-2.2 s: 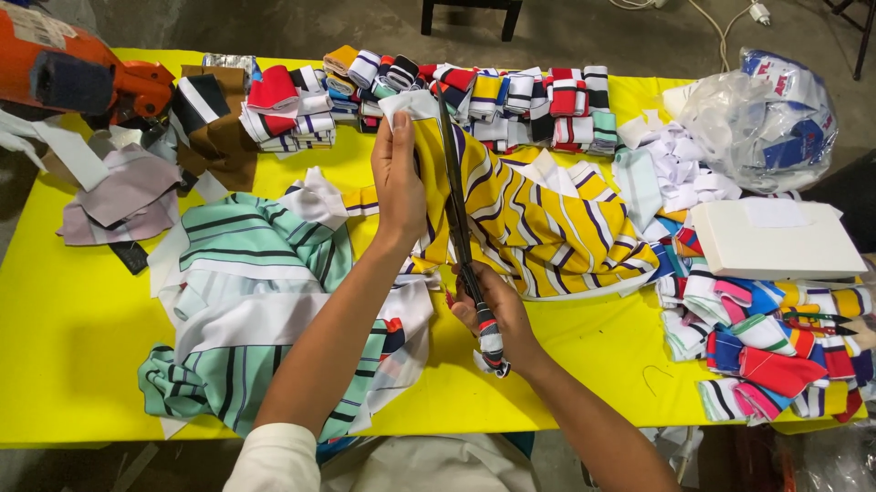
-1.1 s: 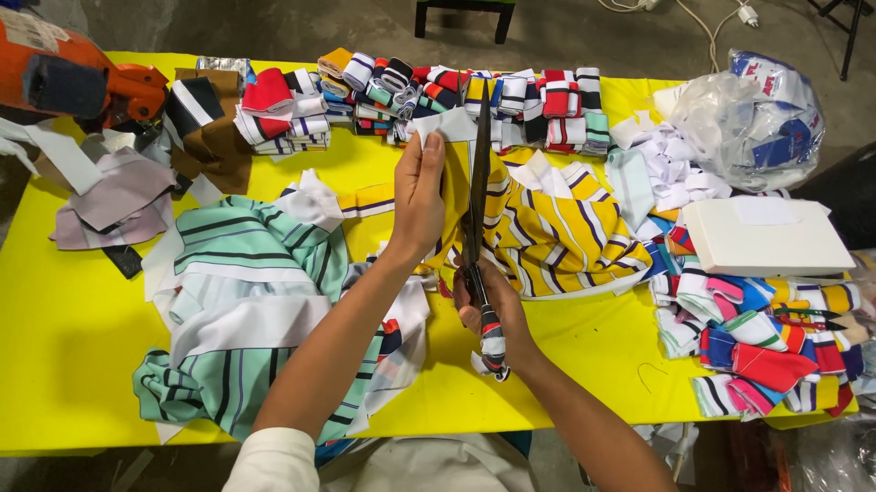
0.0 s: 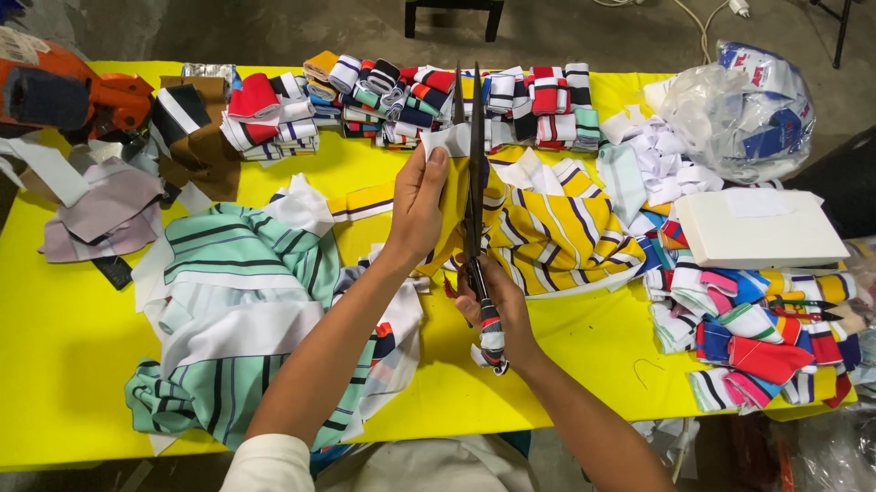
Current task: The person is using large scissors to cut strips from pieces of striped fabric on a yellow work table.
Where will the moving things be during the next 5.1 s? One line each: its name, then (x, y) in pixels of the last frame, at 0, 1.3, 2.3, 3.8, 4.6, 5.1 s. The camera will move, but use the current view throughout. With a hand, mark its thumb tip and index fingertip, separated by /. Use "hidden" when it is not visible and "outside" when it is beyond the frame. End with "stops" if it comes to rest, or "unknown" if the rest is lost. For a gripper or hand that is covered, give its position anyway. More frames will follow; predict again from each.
large black scissors: (474, 257) (490, 296) (499, 335) stops
yellow striped fabric: (547, 230) (537, 238) (537, 238) (534, 230) (542, 191) (558, 248)
yellow, purple and white fabric strip: hidden (377, 172) (527, 149) hidden hidden (487, 179)
left hand: (438, 156)/(460, 148) (395, 121)/(392, 135) (403, 190)/(416, 176) (494, 211)/(513, 186) (401, 129)/(420, 168) (520, 269)/(505, 220)
right hand: (457, 299)/(461, 269) (517, 351)/(509, 321) (642, 110)/(636, 113) (556, 144)/(556, 138) (629, 126)/(653, 144) (591, 197)/(583, 163)

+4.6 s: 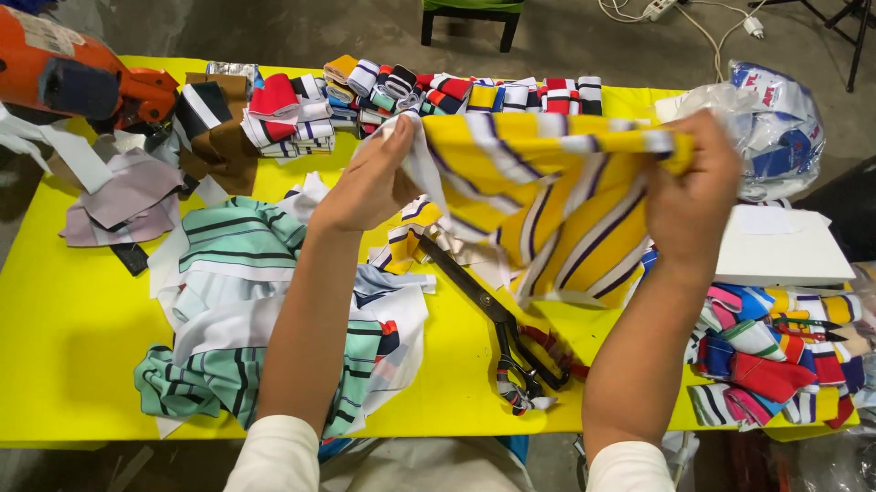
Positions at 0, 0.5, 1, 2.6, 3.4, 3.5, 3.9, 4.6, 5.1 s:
yellow striped fabric: (547, 191) (562, 248) (501, 242) (498, 218) (589, 185) (587, 177) (559, 225) (533, 267) (525, 275)
left hand: (414, 126)/(430, 164) (523, 266)/(511, 220) (400, 200)/(436, 161) (386, 206)/(369, 167) (385, 105)/(402, 95) (389, 102)/(407, 92) (367, 158)/(372, 143) (393, 170)/(391, 175) (397, 331)/(373, 283)
right hand: (635, 131)/(658, 149) (595, 198)/(589, 164) (560, 251)/(537, 227) (647, 170)/(638, 160) (813, 115)/(821, 96) (811, 121)/(820, 99) unknown

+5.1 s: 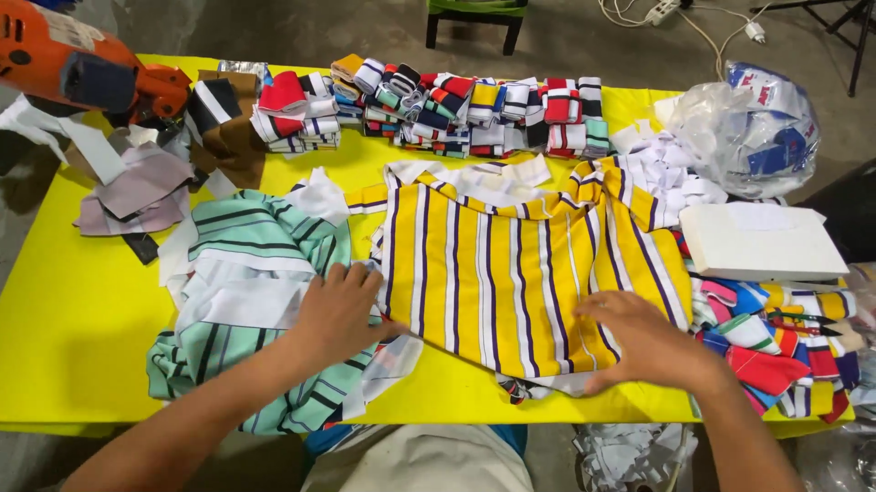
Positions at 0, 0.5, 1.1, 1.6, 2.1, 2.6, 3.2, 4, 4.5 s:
large black scissors: (517, 391) (517, 391) (517, 391) (517, 391) (517, 391) (517, 391) (517, 391) (497, 302) (513, 306)
yellow striped fabric: (527, 273) (533, 253) (526, 249) (535, 149) (499, 216) (510, 219) (510, 206) (533, 200) (531, 190)
mint green striped fabric pile: (253, 301) (198, 277) stops
left hand: (401, 325)/(378, 279) (258, 272)/(271, 229) (396, 302)/(400, 294) (336, 127)/(337, 126) (397, 273)/(380, 259) (412, 256)/(404, 260) (410, 231)/(405, 231) (438, 167)/(410, 163) (443, 122)/(406, 134)
right hand: (576, 390)/(577, 314) (630, 293)/(615, 283) (649, 319)/(640, 282) (722, 154)/(704, 120) (644, 263)/(619, 228) (625, 262)/(619, 240) (674, 225)/(648, 203) (520, 358)/(513, 305) (536, 345)/(515, 315)

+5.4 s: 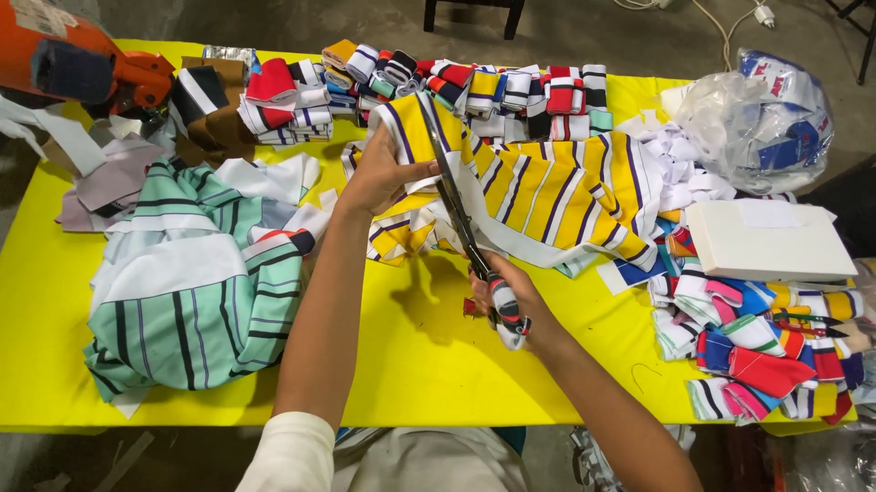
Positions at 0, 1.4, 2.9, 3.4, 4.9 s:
yellow striped fabric: (534, 189) (529, 177) stops
left hand: (440, 169)/(422, 119) (447, 179)/(412, 108) (453, 194)/(425, 112) (441, 193)/(414, 107) (433, 203)/(419, 115)
right hand: (474, 282)/(465, 259) (470, 295)/(463, 256) (470, 298)/(467, 257) (469, 308)/(464, 262) (483, 317)/(472, 278)

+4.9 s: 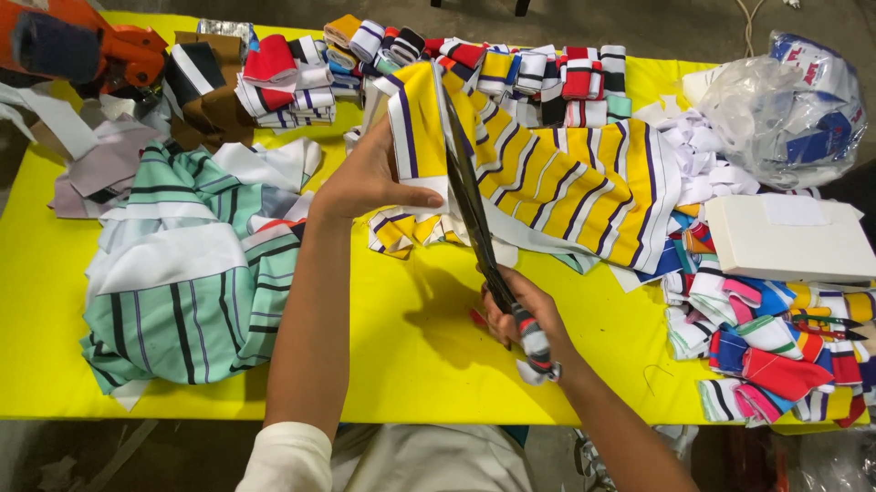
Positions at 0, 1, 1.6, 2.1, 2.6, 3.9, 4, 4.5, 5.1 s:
large black scissors: (483, 249) (500, 302) (489, 292) (472, 244) (463, 243) (480, 251) (480, 251) (496, 243) (491, 235)
yellow striped fabric: (541, 171) (549, 178) (543, 177) (547, 181) (549, 184) (556, 178) stops
left hand: (442, 197)/(429, 102) (429, 162)/(417, 110) (430, 182)/(423, 109) (452, 211)/(440, 122) (413, 98)/(420, 108) (465, 124)/(416, 79) (469, 126)/(419, 80) (498, 156)/(452, 92) (484, 138)/(450, 81)
right hand: (492, 317)/(481, 275) (536, 390)/(489, 333) (512, 380)/(477, 320) (474, 331)/(466, 271) (463, 318)/(455, 285) (500, 331)/(463, 274) (494, 331)/(464, 273) (503, 323)/(475, 260) (501, 299)/(474, 264)

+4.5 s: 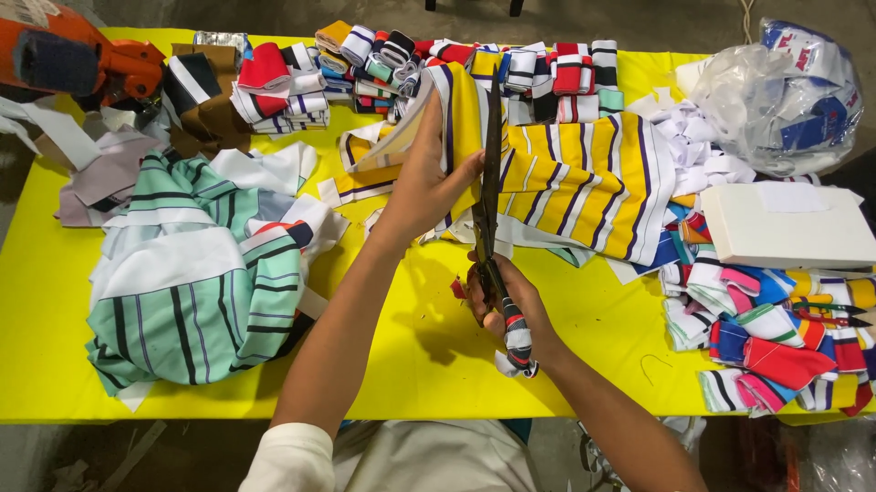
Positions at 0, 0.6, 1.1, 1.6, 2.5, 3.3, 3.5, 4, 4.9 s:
large black scissors: (486, 239) (482, 232) (480, 231) (479, 231) (478, 232) (480, 229) (480, 231) (503, 296) (478, 321)
yellow striped fabric: (547, 171) (545, 171) (539, 169) (538, 169) (535, 170) (536, 168) (536, 168) (529, 166) (524, 184)
left hand: (484, 153)/(437, 92) (467, 135)/(433, 81) (451, 132)/(424, 85) (451, 132)/(425, 82) (449, 131)/(417, 81) (455, 131)/(428, 81) (458, 131)/(434, 83) (411, 111)/(388, 66) (414, 180)/(419, 189)
right hand: (494, 318)/(467, 258) (492, 295)/(467, 262) (494, 262)/(467, 264) (489, 273)/(470, 266) (474, 297)/(470, 271) (477, 297)/(472, 274) (476, 297)/(470, 276) (519, 357)/(517, 344) (453, 264)/(476, 203)

